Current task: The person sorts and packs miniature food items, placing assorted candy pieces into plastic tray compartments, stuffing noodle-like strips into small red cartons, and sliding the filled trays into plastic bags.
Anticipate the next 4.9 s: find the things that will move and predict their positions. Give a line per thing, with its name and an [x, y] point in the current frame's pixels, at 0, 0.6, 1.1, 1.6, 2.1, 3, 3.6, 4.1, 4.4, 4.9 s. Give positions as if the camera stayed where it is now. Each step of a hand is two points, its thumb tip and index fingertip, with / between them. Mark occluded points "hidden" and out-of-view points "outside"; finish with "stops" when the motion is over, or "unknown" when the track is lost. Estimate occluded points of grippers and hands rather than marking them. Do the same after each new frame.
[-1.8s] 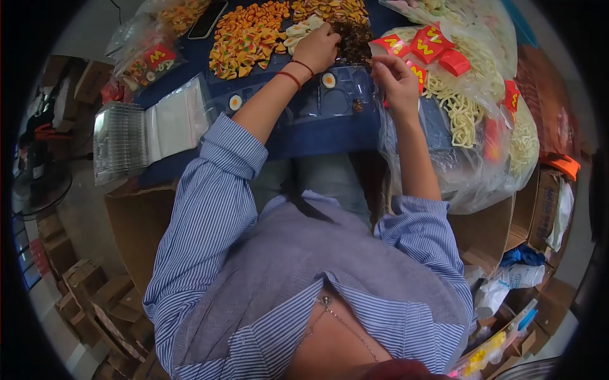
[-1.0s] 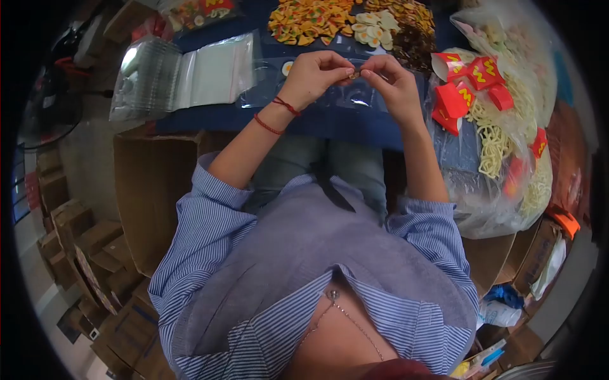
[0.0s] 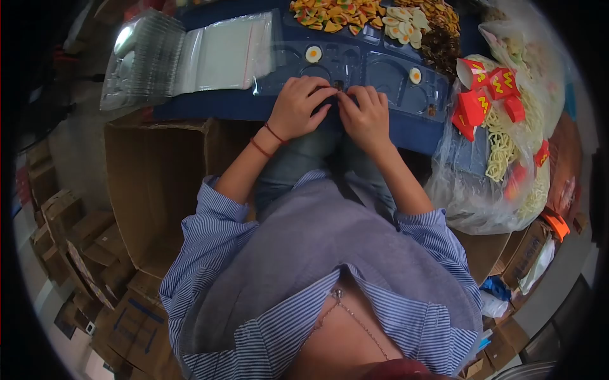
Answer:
small brown candy piece: [339, 86] [351, 87] hidden hidden hidden hidden hidden hidden hidden hidden
green teacup: hidden hidden hidden hidden hidden [101, 293] [101, 293] [106, 298] [106, 318] [363, 324]
left hand: [326, 105]/[331, 92] [341, 103]/[348, 93] [488, 46]/[486, 39] [499, 41]/[496, 35] [486, 32]/[480, 25] [344, 115]/[333, 105] [176, 349]/[164, 320] [170, 336]/[165, 309] [167, 332]/[173, 307] [175, 319]/[192, 305]
right hand: [343, 104]/[343, 95] [520, 57]/[521, 53] [521, 58]/[520, 54] [449, 108]/[451, 103] [472, 139]/[478, 129] [349, 115]/[340, 105] [88, 277]/[72, 278] [109, 301]/[86, 296] [119, 325]/[86, 313] unknown

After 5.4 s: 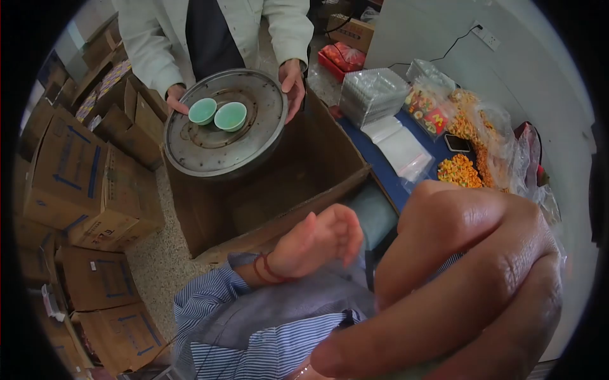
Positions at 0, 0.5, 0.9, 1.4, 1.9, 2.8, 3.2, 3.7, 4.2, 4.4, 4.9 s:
green teacup: [409, 370] [299, 116] [214, 89] [227, 84] [238, 76] hidden hidden hidden hidden hidden hidden
left hand: [306, 207]/[358, 222] [256, 210]/[309, 202] [260, 211]/[287, 195] [263, 199]/[288, 183] [265, 159]/[285, 148] [439, 232]/[443, 226] [434, 226]/[442, 221] [434, 232]/[448, 219] [494, 215]/[497, 213] [493, 221]/[495, 220] [455, 251]/[457, 250]
right hand: [536, 261]/[524, 74] [297, 148]/[273, 60] [196, 118]/[195, 83] [229, 101]/[230, 70] [239, 80]/[241, 58] [441, 330]/[441, 325] [439, 308]/[440, 303] [453, 259]/[467, 249] [492, 223]/[496, 225] [504, 230]/[504, 228] [466, 260]/[469, 258]

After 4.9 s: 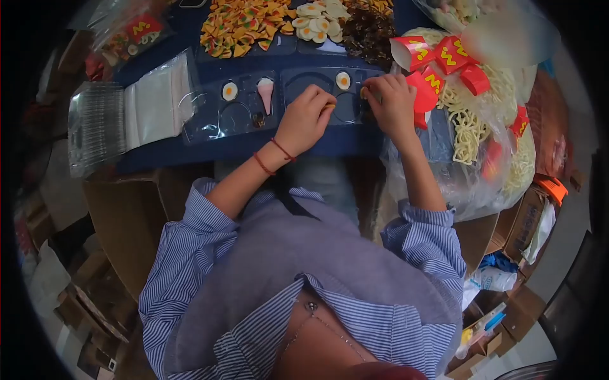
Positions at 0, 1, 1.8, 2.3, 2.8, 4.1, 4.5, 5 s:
left hand: [332, 108]/[334, 103] [239, 122]/[235, 110] outside outside outside [234, 92]/[229, 82] [247, 85]/[241, 82] [256, 87]/[251, 81]
right hand: [367, 92]/[369, 87] [250, 113]/[245, 104] outside outside outside [317, 17]/[332, 21] outside [358, 101]/[352, 83]

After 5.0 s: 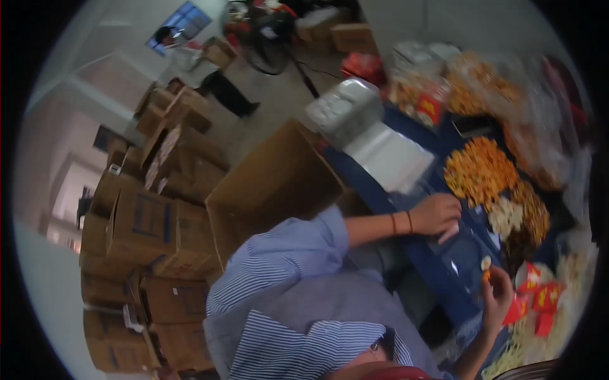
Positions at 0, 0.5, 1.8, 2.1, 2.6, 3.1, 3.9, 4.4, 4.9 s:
orange striped bread candy: [486, 275] [501, 283] [493, 271] [492, 270] hidden hidden [490, 276] stops
left hand: [454, 224]/[455, 219] [482, 288]/[495, 275] [476, 279]/[493, 272] [474, 278]/[490, 271] [473, 282]/[488, 272] [474, 283]/[489, 273] [474, 282]/[491, 274] [476, 284]/[493, 272] [460, 274]/[479, 255]
right hand: [484, 280]/[491, 268] [498, 288]/[506, 281] [498, 279]/[500, 276] [494, 275]/[497, 272] [492, 275]/[496, 272] [492, 276]/[496, 276] [501, 284]/[504, 285] [423, 372]/[424, 370] [484, 286]/[496, 274]

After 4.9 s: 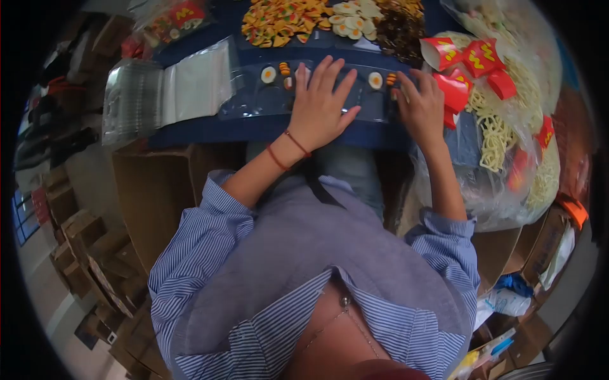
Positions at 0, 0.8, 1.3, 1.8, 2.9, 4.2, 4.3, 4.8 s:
pizza slice candy: hidden hidden hidden hidden [287, 57] [282, 84] [281, 86] [276, 107]
pizza slice candy: hidden hidden hidden hidden hidden [247, 34] [244, 37] [260, 109]
left hand: [355, 108]/[355, 74] [286, 45]/[274, 43] [259, 108]/[255, 109] [257, 119]/[264, 108] [265, 50]/[264, 45] [253, 58]/[249, 52] [250, 62]/[246, 59] [258, 113]/[254, 105]
right hand: [397, 95]/[398, 73] [302, 37]/[305, 31] [281, 78]/[279, 73] [277, 107]/[282, 100] [292, 57]/[291, 56] [288, 82]/[287, 78] [286, 88]/[287, 85] [281, 104]/[281, 101]

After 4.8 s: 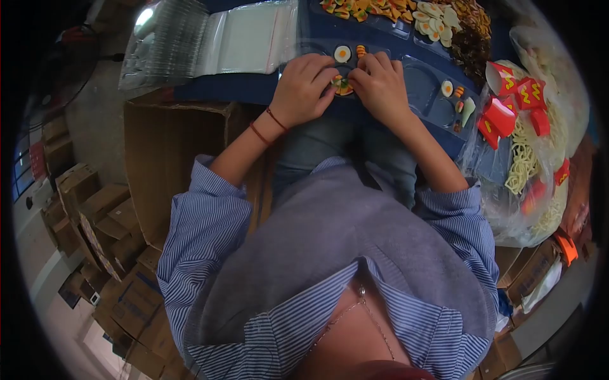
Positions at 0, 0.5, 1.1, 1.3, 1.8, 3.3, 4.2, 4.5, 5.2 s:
pizza slice candy: hidden hidden [363, 26] [351, 35] [336, 65] hidden [336, 62] stops
pizza slice candy: hidden hidden hidden [361, 36] [345, 72] [348, 64] stops
left hand: [332, 84]/[333, 75] [326, 92]/[337, 80] [362, 31]/[363, 17] [354, 43]/[355, 31] [332, 68]/[333, 63] [326, 89]/[340, 75] [322, 94]/[329, 67] [336, 8]/[333, 3] [332, 6]/outside
right hand: [354, 82]/[356, 79] [363, 28]/[368, 27] [372, 22]/[369, 27] [363, 32]/[358, 37] [351, 71]/[355, 70] [365, 92]/[354, 80] [369, 99]/[377, 65] [356, 5]/outside [356, 12]/[357, 4]

